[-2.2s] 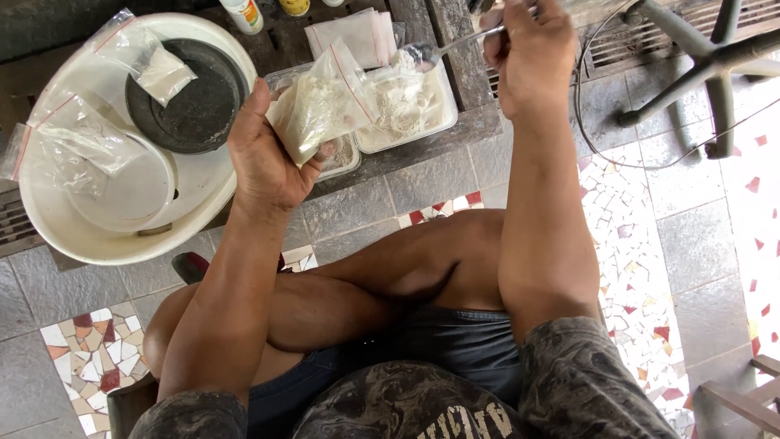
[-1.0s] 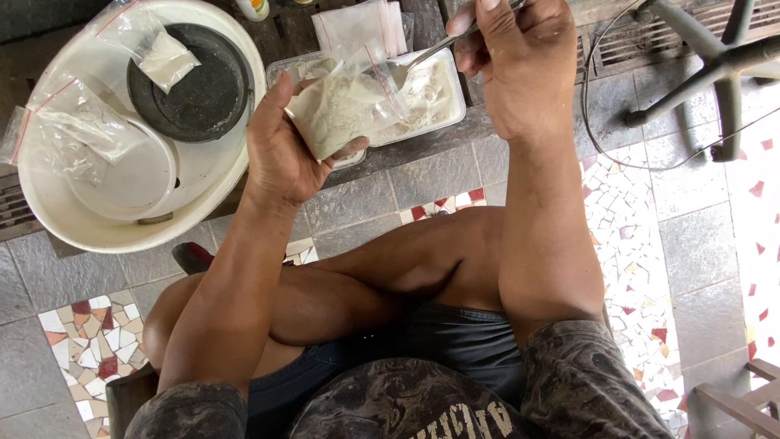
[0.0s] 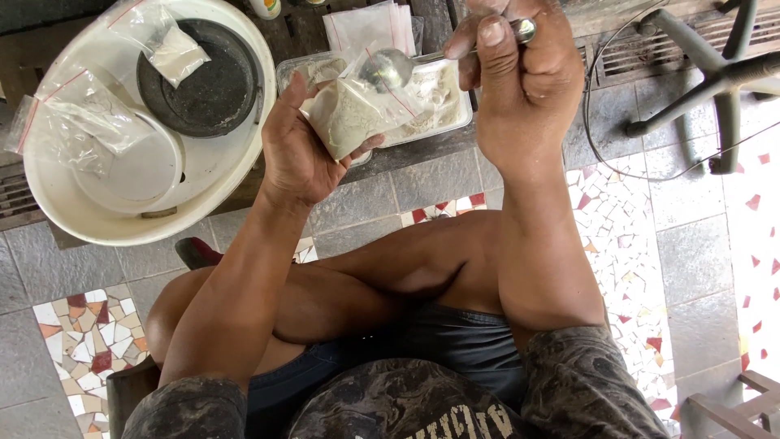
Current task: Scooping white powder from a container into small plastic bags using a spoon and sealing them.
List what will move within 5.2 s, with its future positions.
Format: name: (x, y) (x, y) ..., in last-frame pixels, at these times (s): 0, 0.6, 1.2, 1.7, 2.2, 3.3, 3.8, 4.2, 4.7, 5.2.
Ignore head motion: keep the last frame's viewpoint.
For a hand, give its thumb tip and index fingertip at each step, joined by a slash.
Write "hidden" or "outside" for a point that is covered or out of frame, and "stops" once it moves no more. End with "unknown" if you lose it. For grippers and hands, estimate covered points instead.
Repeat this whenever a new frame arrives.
clear zip bag of white powder: (355, 106) (351, 103) (332, 87) (331, 83) (338, 88) (379, 104) (367, 114) (363, 113) (364, 106) (366, 106)
metal spoon: (436, 56) (462, 40) (453, 55) (446, 73) (439, 87) hidden hidden hidden hidden hidden
left hand: (291, 79)/(350, 74) (285, 79)/(344, 73) (254, 70)/(322, 64) (251, 71)/(317, 63) (265, 71)/(320, 68) (387, 147)/(377, 126) (388, 155)/(381, 128) (386, 156)/(384, 135) (383, 149)/(376, 134) (380, 136)/(372, 136)
right hand: (490, 24)/(491, 8) outside (492, 23)/(478, 24) (469, 48)/(464, 56) (460, 21)/(465, 2) (386, 83)/(397, 86) (376, 102)/(380, 99) (380, 98)/(382, 95) (379, 91)/(384, 85) (377, 98)/(384, 82)

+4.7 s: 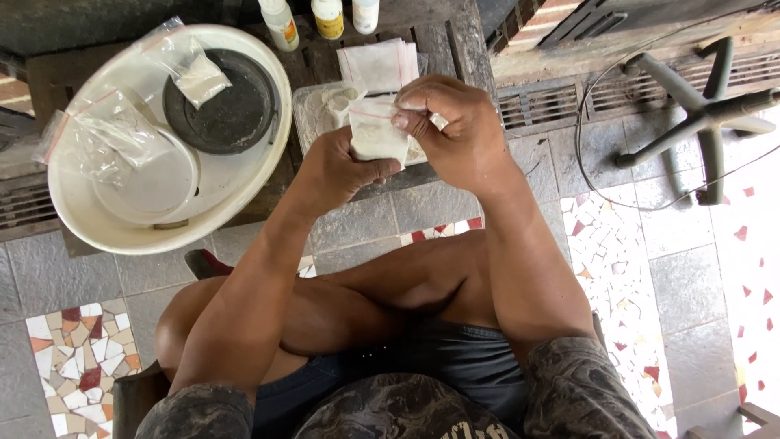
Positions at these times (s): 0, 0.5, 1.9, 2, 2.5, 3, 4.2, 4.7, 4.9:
clear zip bag of white powder: (378, 130) (381, 130) (368, 114) (368, 113) (368, 111) (371, 112) (374, 125) stops
left hand: (393, 170)/(386, 156) (391, 158)/(383, 158) (323, 102)/(344, 105) (320, 100)/(348, 104) (349, 115)/(350, 101) (320, 100)/(355, 101) (356, 129)/(369, 120) (346, 120)/(365, 109) (349, 123)/(371, 111)
right hand: (394, 117)/(400, 112) (392, 124)/(400, 110) (408, 96)/(411, 100) (407, 96)/(408, 100) (407, 92)/(407, 102) (410, 88)/(411, 93) (406, 94)/(406, 103) (394, 107)/(400, 108) (379, 127)/(410, 84)

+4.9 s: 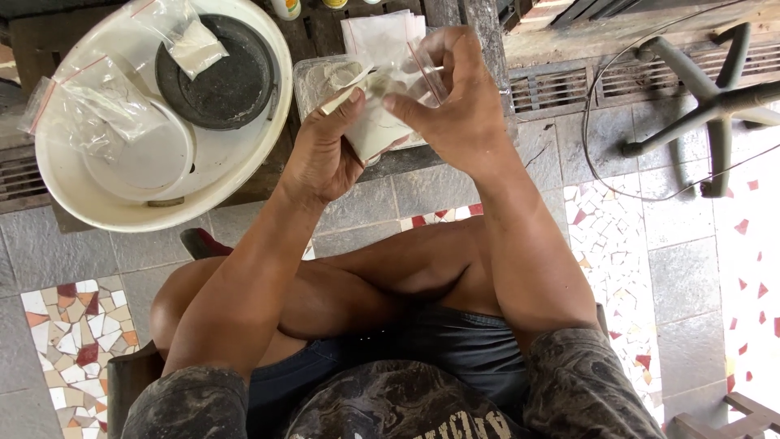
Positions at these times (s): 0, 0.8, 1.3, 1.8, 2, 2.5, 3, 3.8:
clear zip bag of white powder: (381, 100) (389, 115) (382, 92) (377, 93) (379, 87) (373, 88) (371, 85) (374, 80)
left hand: (355, 98)/(378, 87) (358, 96)/(387, 93) (332, 75)/(367, 76) (337, 81)/(363, 68) (353, 96)/(360, 77) (330, 75)/(359, 71) (328, 75)/(351, 68) (314, 70)/(343, 67)
right hand: (386, 103)/(422, 56) (392, 88)/(425, 38) (397, 109)/(424, 42) (413, 79)/(423, 81) (424, 70)/(430, 77) (411, 72)/(414, 73) (409, 78)/(414, 67) (472, 91)/(504, 67)

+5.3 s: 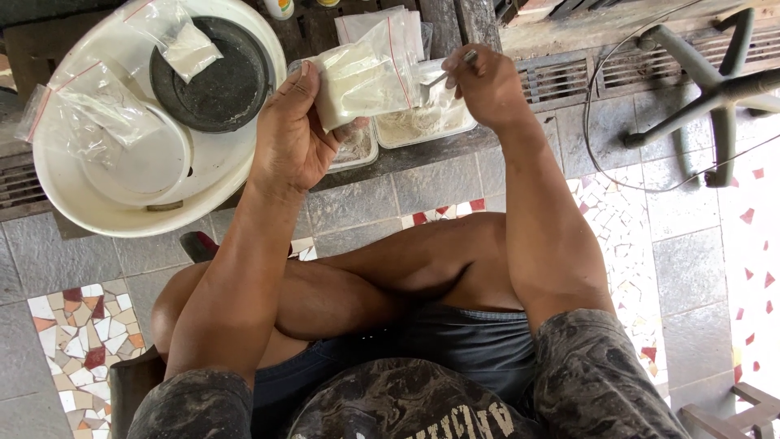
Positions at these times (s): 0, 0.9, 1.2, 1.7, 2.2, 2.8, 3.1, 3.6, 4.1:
metal spoon: (444, 76) (453, 73) (465, 66) (510, 36) (508, 36) (468, 37) (463, 42) (462, 41) (465, 31)
left hand: (303, 69)/(336, 67) (300, 68)/(335, 67) (301, 68)/(335, 67) (301, 69)/(336, 66) (312, 72)/(341, 69) (319, 77)/(343, 66) (316, 71)/(346, 66) (308, 70)/(346, 64) (308, 71)/(347, 64)
right hand: (451, 63)/(447, 71) (465, 56)/(460, 67) (488, 44)/(478, 52) (563, 4)/(556, 15) outside/(561, 10) (522, 8)/(506, 21) (517, 16)/(508, 26) (526, 12)/(510, 28) (542, 6)/(529, 8)

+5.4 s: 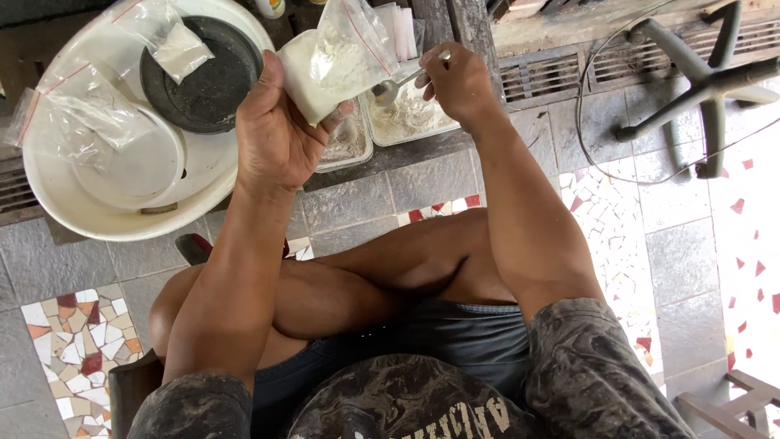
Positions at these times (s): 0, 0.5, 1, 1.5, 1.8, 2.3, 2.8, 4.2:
clear zip bag of white powder: (336, 59) (341, 60) (344, 60) (344, 62) (343, 62) (344, 63) (342, 72) (360, 84)
metal spoon: (409, 77) (422, 76) (435, 75) (448, 74) (456, 73) (450, 76) (481, 51) (473, 33)
left hand: (260, 57)/(315, 46) (265, 58)/(321, 47) (269, 60)/(324, 47) (267, 60)/(325, 47) (269, 60)/(324, 49) (270, 61)/(323, 51) (277, 63)/(326, 62) (296, 69)/(334, 69)
right hand: (432, 62)/(423, 65) (457, 58)/(453, 69) (459, 60)/(451, 63) (466, 62)/(462, 63) (479, 56)/(466, 58) (466, 60)/(460, 66) (524, 13)/(505, 32) outside/(525, 3)

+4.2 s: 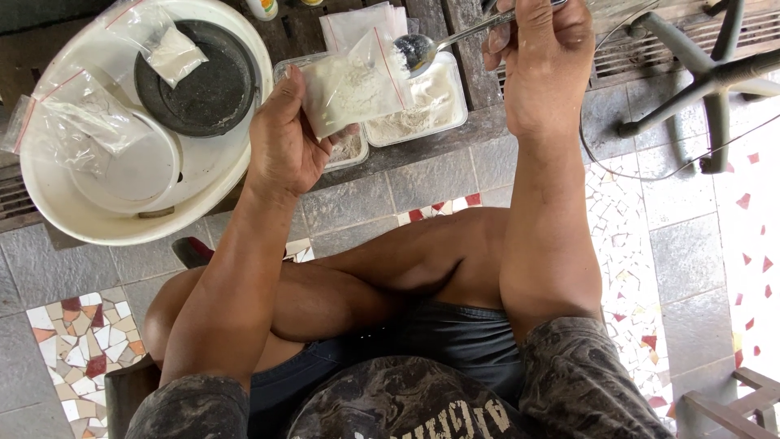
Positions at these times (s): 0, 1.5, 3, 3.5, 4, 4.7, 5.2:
clear zip bag of white powder: (353, 87) (356, 94) (329, 59) (336, 66) (351, 66) (365, 92) (356, 105)
metal spoon: (467, 33) (453, 40) (452, 86) (413, 100) (413, 100) hidden hidden
left hand: (288, 73)/(328, 72) (284, 77)/(348, 70) (254, 63)/(305, 42) (275, 64)/(317, 46) (327, 86)/(336, 64) (369, 117)/(373, 94) (381, 136)/(380, 121)
right hand: outside/(518, 2) (501, 20)/(499, 21) (468, 77)/(480, 78) (388, 44)/(389, 28) (394, 36)/(394, 31) (378, 73)/(383, 66) (364, 89)/(368, 85)

